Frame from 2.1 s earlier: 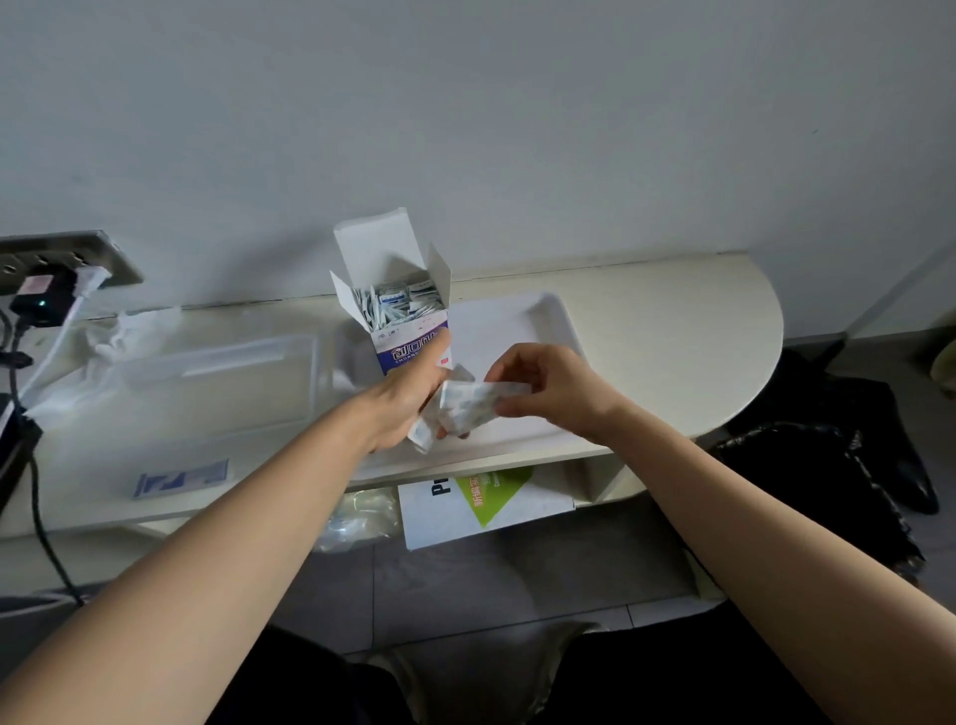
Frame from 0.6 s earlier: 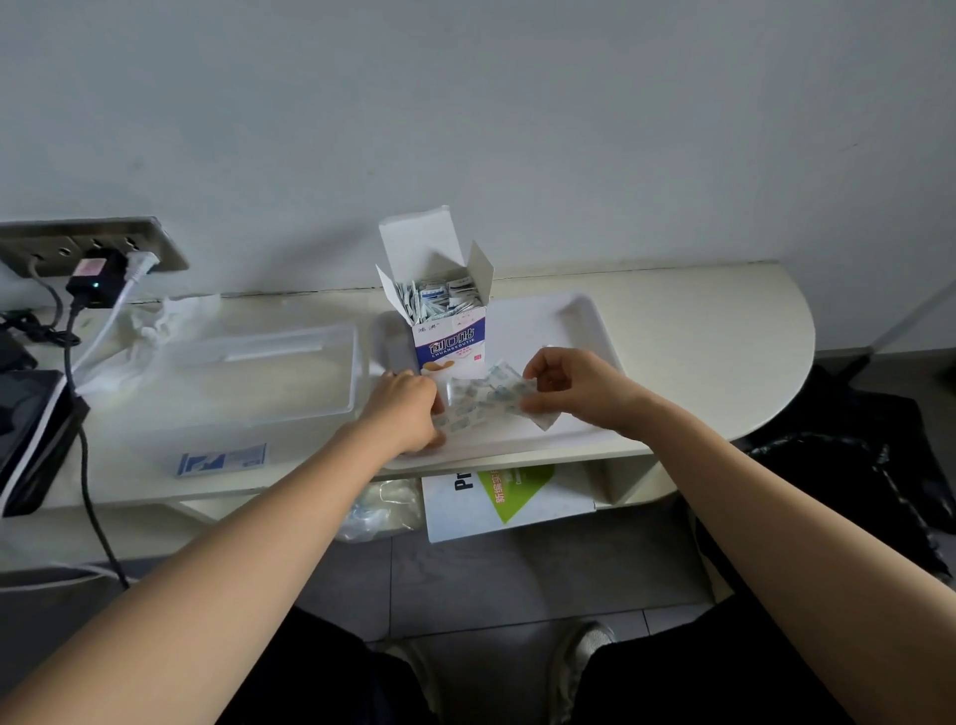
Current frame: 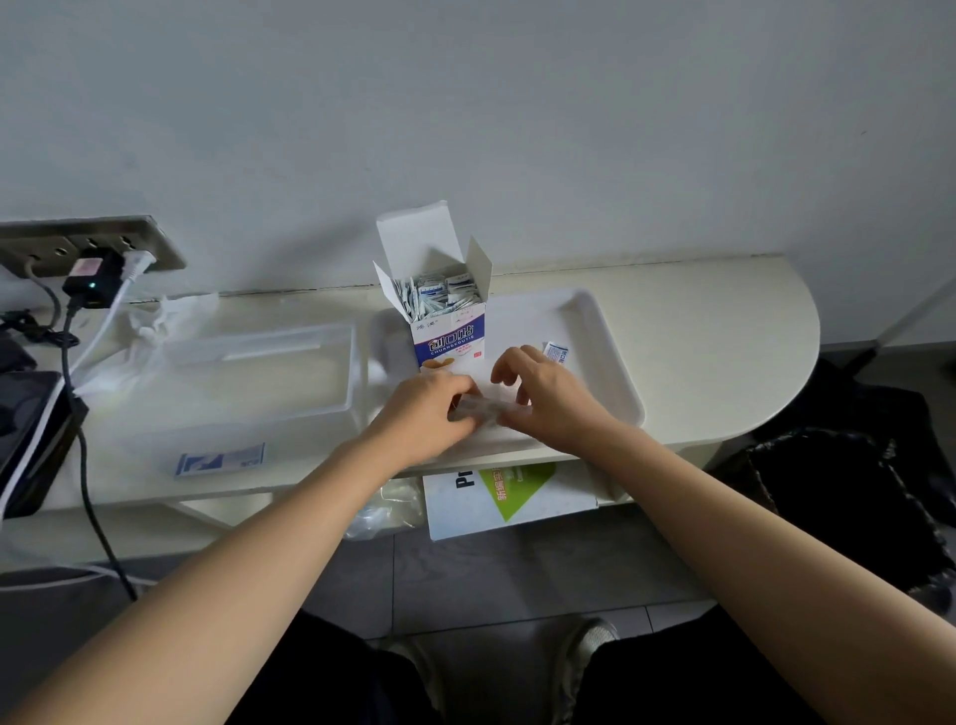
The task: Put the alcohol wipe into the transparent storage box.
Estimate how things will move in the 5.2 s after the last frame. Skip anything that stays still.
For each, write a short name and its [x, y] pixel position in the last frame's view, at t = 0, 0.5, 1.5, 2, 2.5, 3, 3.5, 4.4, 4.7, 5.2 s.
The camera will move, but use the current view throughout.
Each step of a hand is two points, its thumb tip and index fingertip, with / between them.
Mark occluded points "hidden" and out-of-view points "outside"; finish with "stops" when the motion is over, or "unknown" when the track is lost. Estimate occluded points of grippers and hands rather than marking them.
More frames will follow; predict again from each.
stack of pale wipe packets: [482, 408] [483, 412] [462, 367] [299, 364] [320, 433] [310, 448] stops
single blue-printed wipe packet: [554, 353] [554, 353] [554, 353] [554, 353] [554, 353] [554, 353] [554, 353] [545, 371] [556, 363] [539, 383]
left hand: [476, 411]/[468, 411] [449, 417]/[458, 402] [431, 361]/[435, 371] [288, 357]/[301, 358] [312, 418]/[326, 416] [338, 413]/[324, 427] [432, 326]/[435, 328] [507, 399]/[506, 385] [483, 393]/[495, 393] [502, 377]/[506, 358]
right hand: [497, 415]/[496, 385] [518, 411]/[511, 400] [487, 366]/[484, 369] [317, 357]/[316, 357] [338, 403]/[335, 395] [339, 402]/[337, 395] [511, 356]/[500, 355] [548, 372]/[559, 365] [543, 367]/[556, 372] [528, 387]/[542, 383]

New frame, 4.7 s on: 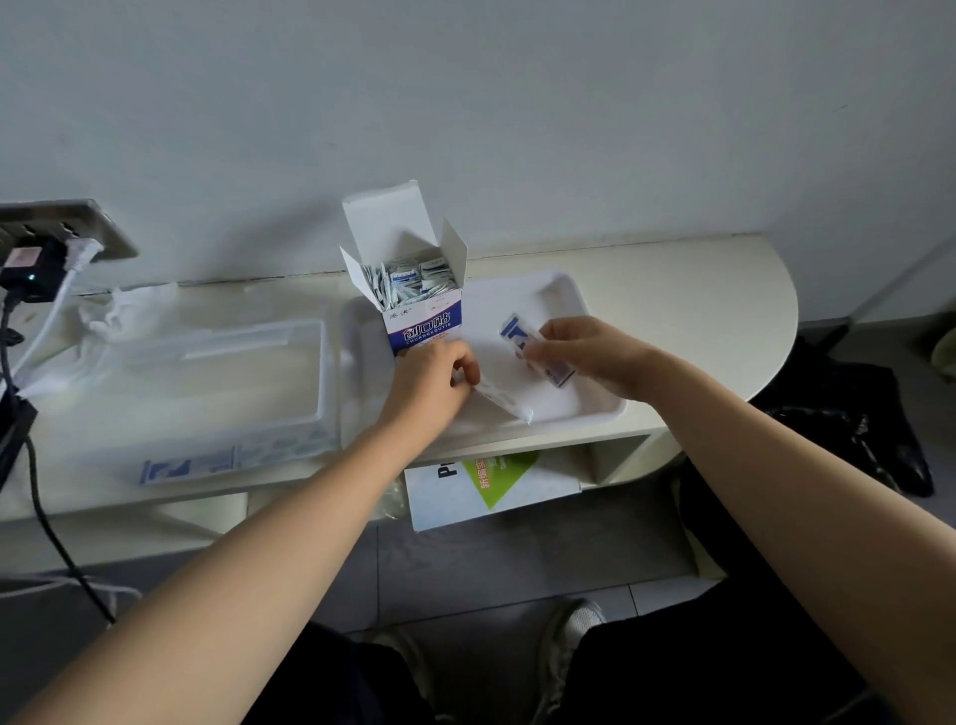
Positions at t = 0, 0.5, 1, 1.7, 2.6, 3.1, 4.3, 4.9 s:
single white wipe packet: [497, 398] [507, 389] [490, 379] [468, 389] [269, 386] [282, 434] [278, 454] [278, 454]
single blue-printed wipe packet: [536, 350] [519, 372] [508, 372] [508, 387] [308, 349] [292, 372] [201, 416] [185, 463]
left hand: [462, 382]/[475, 382] [481, 366]/[484, 346] [474, 376]/[479, 348] [453, 377]/[456, 388] [242, 386]/[249, 408] [283, 412]/[293, 415] [153, 383]/[157, 371] [88, 406]/[79, 392]
right hand: [523, 354]/[536, 359] [508, 375]/[522, 371] [502, 376]/[513, 374] [510, 387]/[508, 386] [336, 354]/[333, 356] [312, 368]/[306, 370] [240, 397]/[234, 393] [200, 434]/[209, 429]

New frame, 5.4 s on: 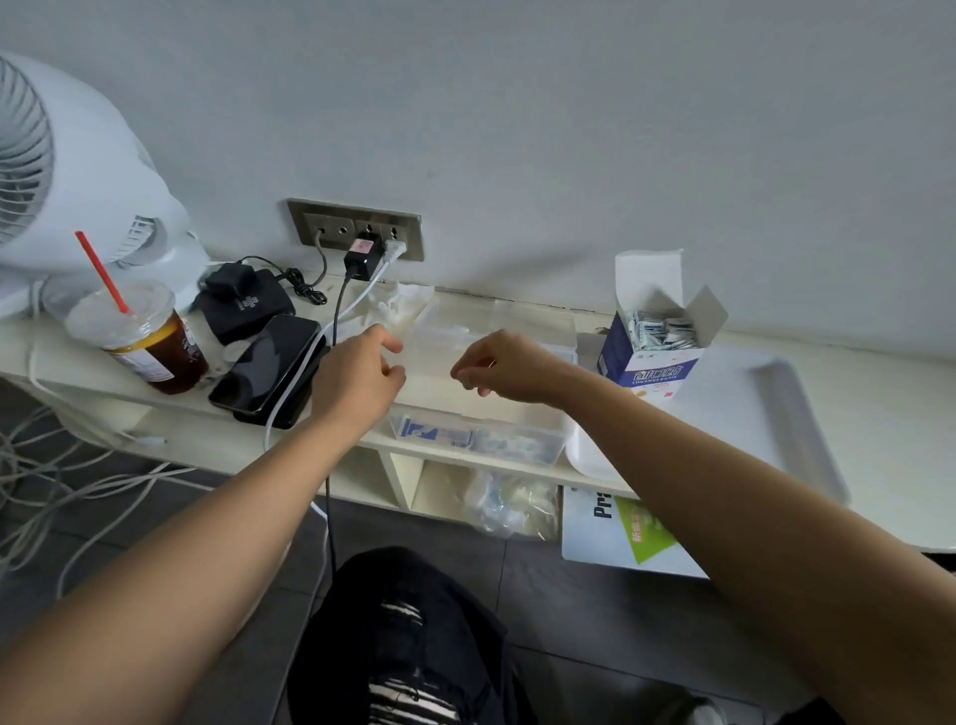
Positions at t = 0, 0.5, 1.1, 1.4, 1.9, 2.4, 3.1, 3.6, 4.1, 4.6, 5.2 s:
open blue and white cardboard box: [654, 347] [654, 347] [697, 367] [688, 356] [682, 360] [664, 362] [681, 365] [677, 353] stops
bunch of blue-printed wipe packets: hidden hidden hidden [707, 333] [715, 316] [726, 308] [757, 369] [790, 423] [756, 421] stops
left hand: [399, 361]/[395, 342] [599, 338]/[588, 298] [706, 393]/[678, 346] [690, 377]/[678, 334] [688, 372]/[671, 335] [670, 371]/[641, 333] [701, 332]/[697, 303] [795, 428]/[769, 391] [747, 409]/[735, 405] [691, 398]/[682, 386] [740, 394]/[725, 406]
right hand: [466, 373]/[460, 378] [675, 340]/[659, 324] [696, 353]/[714, 366] [708, 332]/[712, 342] [721, 319]/[720, 299] [750, 307]/[748, 306] [782, 369]/[799, 374] [794, 407]/[796, 412] [768, 418]/[751, 415] [773, 415]/[762, 409] [773, 411]/[759, 403]

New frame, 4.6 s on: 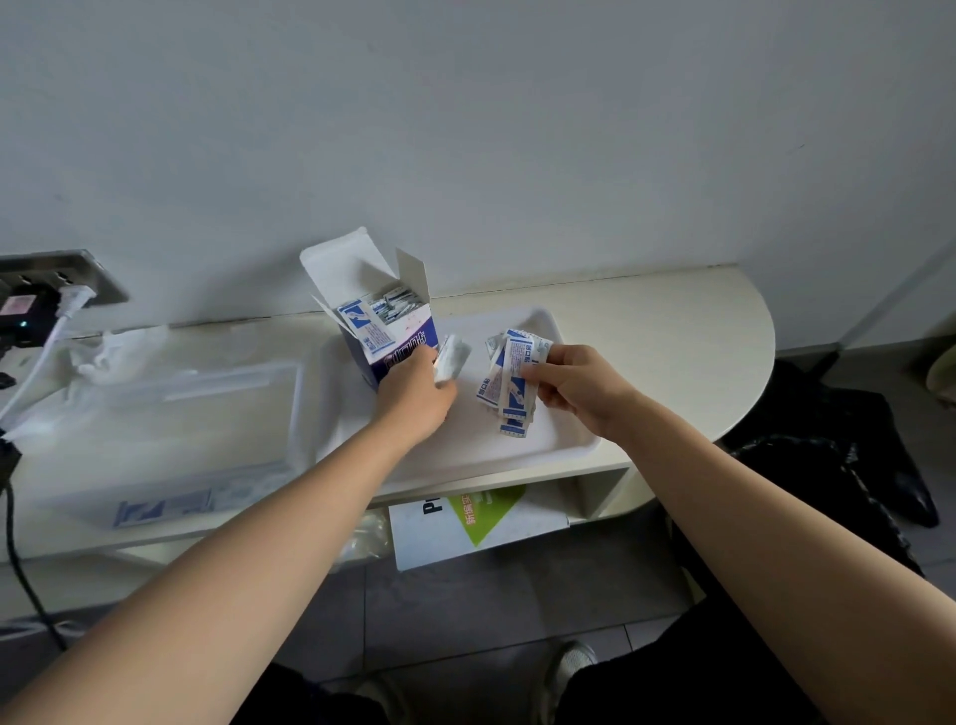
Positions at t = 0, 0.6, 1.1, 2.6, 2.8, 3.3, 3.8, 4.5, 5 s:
bunch of blue-printed wipe packets: [515, 380] [512, 379] [504, 380] [505, 371] [533, 362] [501, 400] [505, 412] [510, 412] [479, 384]
loose bunch of white and blue wipe packets: hidden hidden hidden [470, 348] [470, 364] [457, 394] [439, 397] stops
left hand: [447, 378]/[441, 366] [475, 365]/[471, 379] [491, 383]/[512, 378] [488, 374]/[493, 363] [481, 380]/[488, 367] [439, 390]/[434, 390] [479, 407]/[480, 403] [489, 406]/[488, 405] [467, 371]/[467, 377]
right hand: [523, 373]/[513, 370] [520, 370]/[510, 364] [509, 367]/[501, 359] [517, 364]/[519, 367] [539, 351]/[538, 353] [503, 389]/[499, 386] [506, 417]/[501, 405] [537, 412]/[525, 405] [501, 385]/[499, 380]

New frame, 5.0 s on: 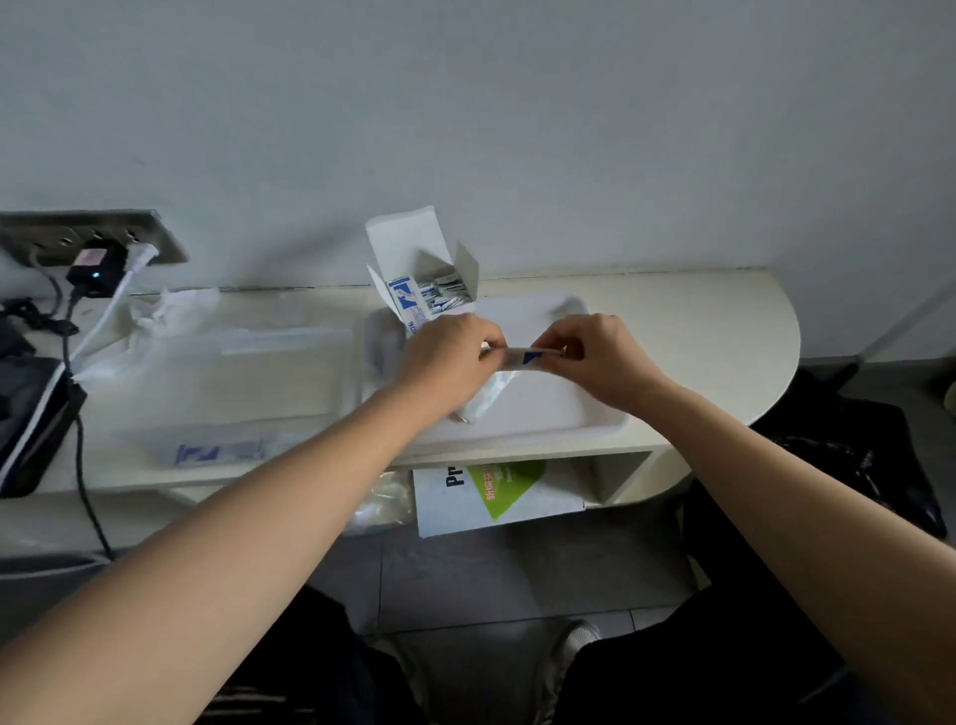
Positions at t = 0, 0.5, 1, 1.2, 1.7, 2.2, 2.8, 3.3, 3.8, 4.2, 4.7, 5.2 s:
bunch of blue-printed wipe packets: [521, 357] [240, 371] [201, 446] [215, 449] stops
stack of pale wipe packets: hidden hidden hidden hidden hidden [477, 392] [493, 389] [508, 385] [511, 397] [513, 396] [516, 396] [538, 385]
left hand: [510, 345]/[508, 351] [232, 352]/[233, 363] [121, 389]/[137, 389] [121, 395]/[138, 396] [133, 369]/[129, 349] [431, 378]/[438, 359] [466, 392]/[479, 386] [494, 398]/[496, 390] [502, 397]/[499, 379] [509, 391]/[504, 371] [511, 393]/[502, 369] [525, 381]/[520, 363]
right hand: [539, 361]/[538, 357] [282, 349]/[267, 345] [236, 419]/[224, 416] [234, 424]/[231, 419] [213, 372]/[214, 374] [502, 386]/[476, 364] [506, 399]/[501, 388] [511, 379]/[511, 370] [511, 389]/[510, 390] [509, 392]/[505, 390] [519, 393]/[517, 387] [543, 378]/[539, 378]

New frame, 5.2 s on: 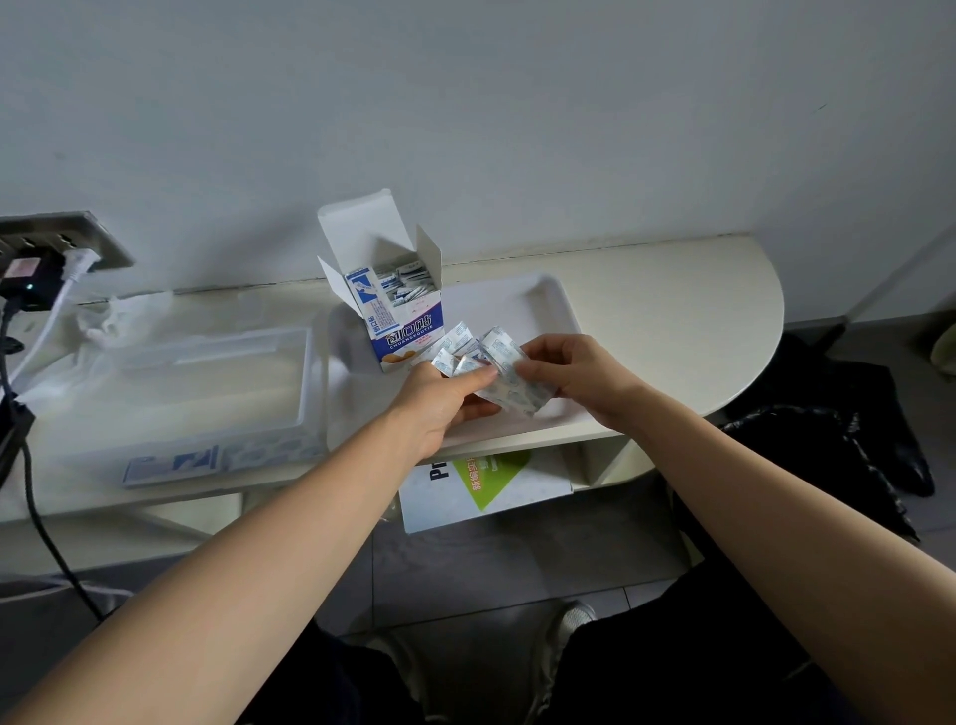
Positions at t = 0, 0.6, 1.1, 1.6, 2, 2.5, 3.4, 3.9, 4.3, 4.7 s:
stack of pale wipe packets: [512, 374] [511, 361] [506, 387] [503, 386] [469, 361] [218, 368] [265, 447] [253, 454] stops
left hand: [498, 370]/[491, 352] [497, 353]/[496, 346] [482, 394]/[489, 376] [489, 391]/[498, 383] [451, 363]/[460, 368] [217, 359]/[212, 395] [288, 427]/[277, 424] [292, 421]/[273, 436] [280, 306]/[295, 315] [421, 389]/[431, 371]
right hand: [517, 366]/[513, 367] [516, 357]/[512, 352] [531, 388]/[525, 372] [525, 393]/[518, 387] [484, 362]/[490, 361] [272, 355]/[261, 343] [292, 387]/[285, 382] [293, 389]/[286, 389] [411, 352]/[393, 363] [469, 389]/[465, 358]

